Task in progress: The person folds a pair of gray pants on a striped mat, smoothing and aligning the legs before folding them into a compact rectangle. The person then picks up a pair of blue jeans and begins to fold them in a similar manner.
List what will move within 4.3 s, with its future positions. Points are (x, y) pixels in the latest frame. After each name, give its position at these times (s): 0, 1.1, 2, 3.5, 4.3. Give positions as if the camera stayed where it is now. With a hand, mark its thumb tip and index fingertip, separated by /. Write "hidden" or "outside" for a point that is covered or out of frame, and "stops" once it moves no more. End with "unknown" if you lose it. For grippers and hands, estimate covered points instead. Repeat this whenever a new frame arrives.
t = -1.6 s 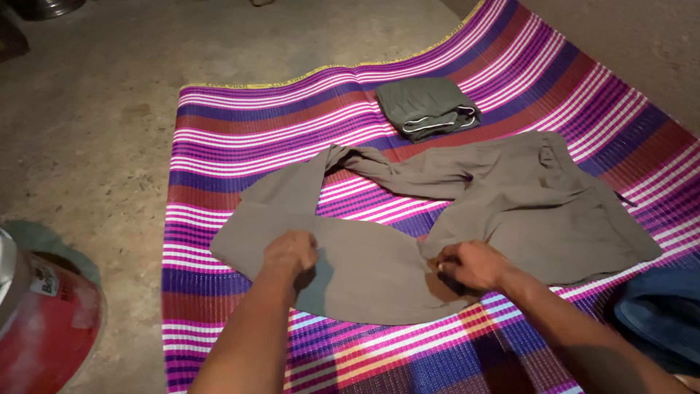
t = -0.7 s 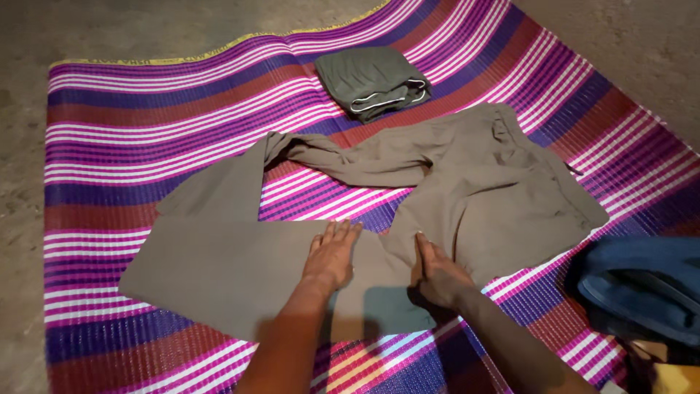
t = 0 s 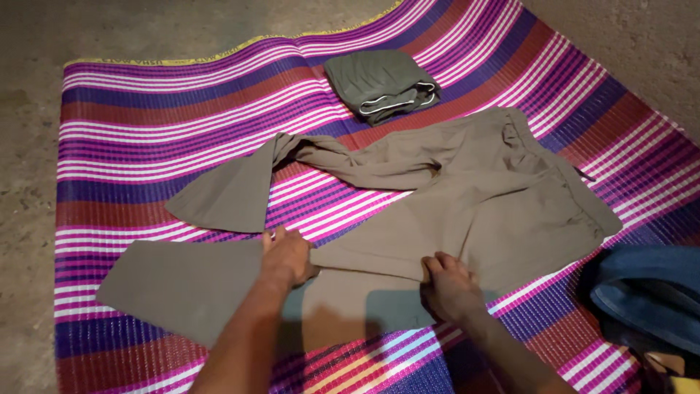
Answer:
gray pants: (405, 230) (413, 228) (428, 224) (416, 229) (416, 229)
left hand: (315, 273)/(306, 253) (313, 299)/(307, 250) (280, 292)/(247, 254) (165, 345)/(156, 320) (300, 305)/(287, 272)
right hand: (424, 277)/(426, 257) (396, 296)/(395, 259) (471, 261)/(473, 246) (331, 314)/(325, 285) (351, 305)/(349, 269)

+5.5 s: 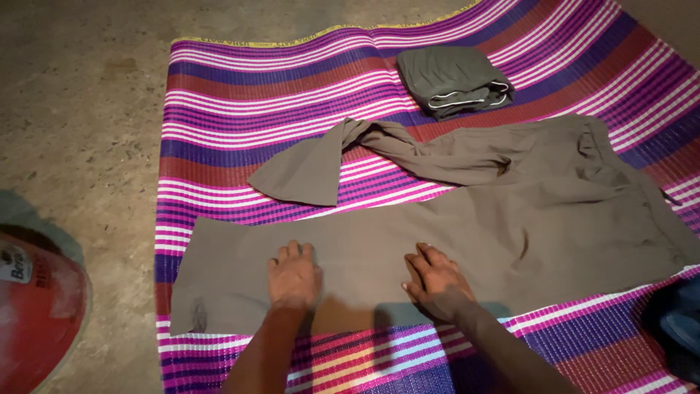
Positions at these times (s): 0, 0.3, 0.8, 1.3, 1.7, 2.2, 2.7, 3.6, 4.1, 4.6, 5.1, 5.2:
gray pants: (459, 219) (458, 217) (452, 211) (442, 207) (438, 208) (439, 199) (437, 198) (444, 225) (466, 224) (458, 240) stops
left hand: (314, 271)/(307, 255) (328, 270)/(311, 246) (313, 267)/(292, 244) (336, 238)/(330, 210) (356, 224)/(334, 199) (327, 194)/(315, 185) (254, 191)/(255, 191) (359, 230)/(338, 228) (340, 215)/(337, 208) (351, 224)/(348, 201) (251, 191)/(261, 174) (243, 214)/(254, 196)
right hand: (406, 285)/(410, 254) (405, 283)/(410, 251) (367, 291)/(374, 247) (366, 283)/(360, 228) (372, 279)/(361, 229) (371, 277)/(362, 227) (346, 257)/(357, 216) (323, 255)/(322, 256) (391, 236)/(379, 221) (420, 198)/(416, 183) (462, 171)/(467, 156) (447, 206)/(446, 185)

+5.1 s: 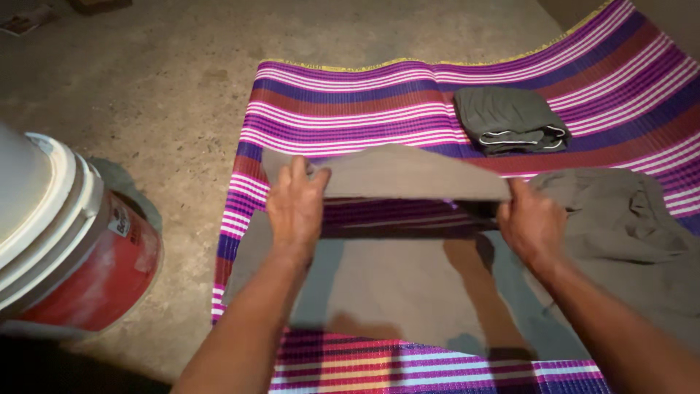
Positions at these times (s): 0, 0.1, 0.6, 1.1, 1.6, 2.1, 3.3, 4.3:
gray pants: (492, 263) (488, 265) (484, 269) (471, 272) (474, 268) (467, 275) (469, 291) (459, 278)
left hand: (316, 189)/(326, 177) (306, 207)/(317, 194) (287, 300)/(293, 286) (285, 297)/(293, 276) (425, 307)/(426, 272) (433, 313)/(422, 264) (459, 313)/(464, 274) (513, 318)/(495, 270)
right hand: (504, 203)/(511, 190) (485, 234)/(487, 214) (452, 309)/(455, 301) (437, 318)/(442, 310) (444, 310)/(441, 303) (509, 273)/(503, 256) (592, 351)/(594, 345) (593, 297)/(600, 311)

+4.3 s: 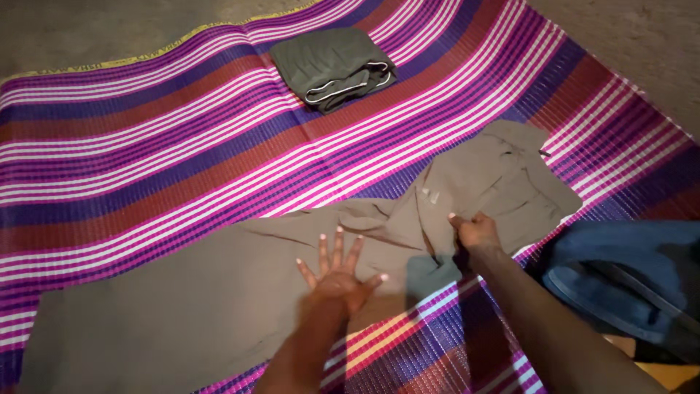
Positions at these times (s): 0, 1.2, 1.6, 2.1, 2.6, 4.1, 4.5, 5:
gray pants: (334, 257) (310, 246) (311, 243) (314, 241) (311, 250) (302, 251) (309, 246) (318, 246)
left hand: (386, 278)/(359, 236) (351, 267)/(334, 233) (352, 285)/(387, 254) (348, 287)/(374, 242) (346, 273)/(354, 263) (338, 284)/(340, 264) (343, 284)/(340, 277) (351, 288)/(345, 281)
right hand: (450, 216)/(459, 226) (467, 219)/(462, 217) (455, 195)/(455, 183) (463, 196)/(468, 163) (479, 233)/(476, 219) (490, 199)/(497, 209) (508, 202)/(510, 207) (520, 203)/(533, 206)

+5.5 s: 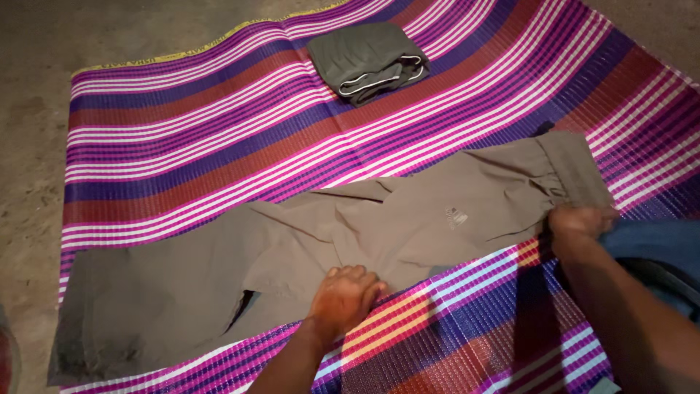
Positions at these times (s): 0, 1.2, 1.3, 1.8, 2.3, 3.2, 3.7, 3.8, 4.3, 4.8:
gray pants: (350, 241) (349, 248) (346, 244) (367, 235) (354, 229) (358, 223) (354, 229) (355, 230) (337, 242) (335, 239)
left hand: (380, 286)/(374, 286) (400, 202)/(391, 209) (397, 188)/(390, 197) (364, 121)/(373, 128) (408, 180)/(398, 182) (448, 222)/(449, 183) (445, 239)/(426, 187) (442, 239)/(428, 189) (343, 211)/(350, 184) (334, 200)/(326, 195)
right hand: (561, 207)/(602, 210) (460, 233)/(474, 197) (459, 234)/(472, 197) (452, 238)/(474, 197) (444, 249)/(463, 191) (448, 220)/(454, 184) (457, 209)/(487, 173) (459, 209)/(488, 174) (442, 214)/(449, 179) (383, 249)/(389, 200)

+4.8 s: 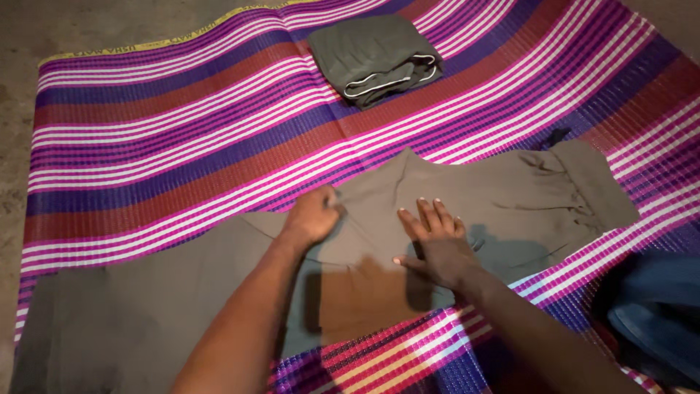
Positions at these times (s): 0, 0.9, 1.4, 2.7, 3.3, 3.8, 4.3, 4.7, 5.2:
gray pants: (345, 252) (333, 251) (337, 257) (350, 259) (359, 254) (361, 250) (349, 261) (354, 253) (356, 254)
left hand: (344, 209)/(334, 203) (307, 226)/(296, 198) (316, 310)/(320, 288) (227, 333)/(232, 308) (208, 353)/(215, 332) (327, 310)/(315, 278) (338, 325)/(302, 258) (331, 327)/(303, 253) (341, 326)/(301, 253)
right hand: (397, 262)/(403, 209) (397, 255)/(390, 214) (410, 253)/(400, 228) (379, 314)/(374, 303) (377, 315)/(367, 296) (373, 309)/(366, 302) (357, 265)/(350, 254) (349, 221)/(350, 188) (356, 179)/(361, 181)

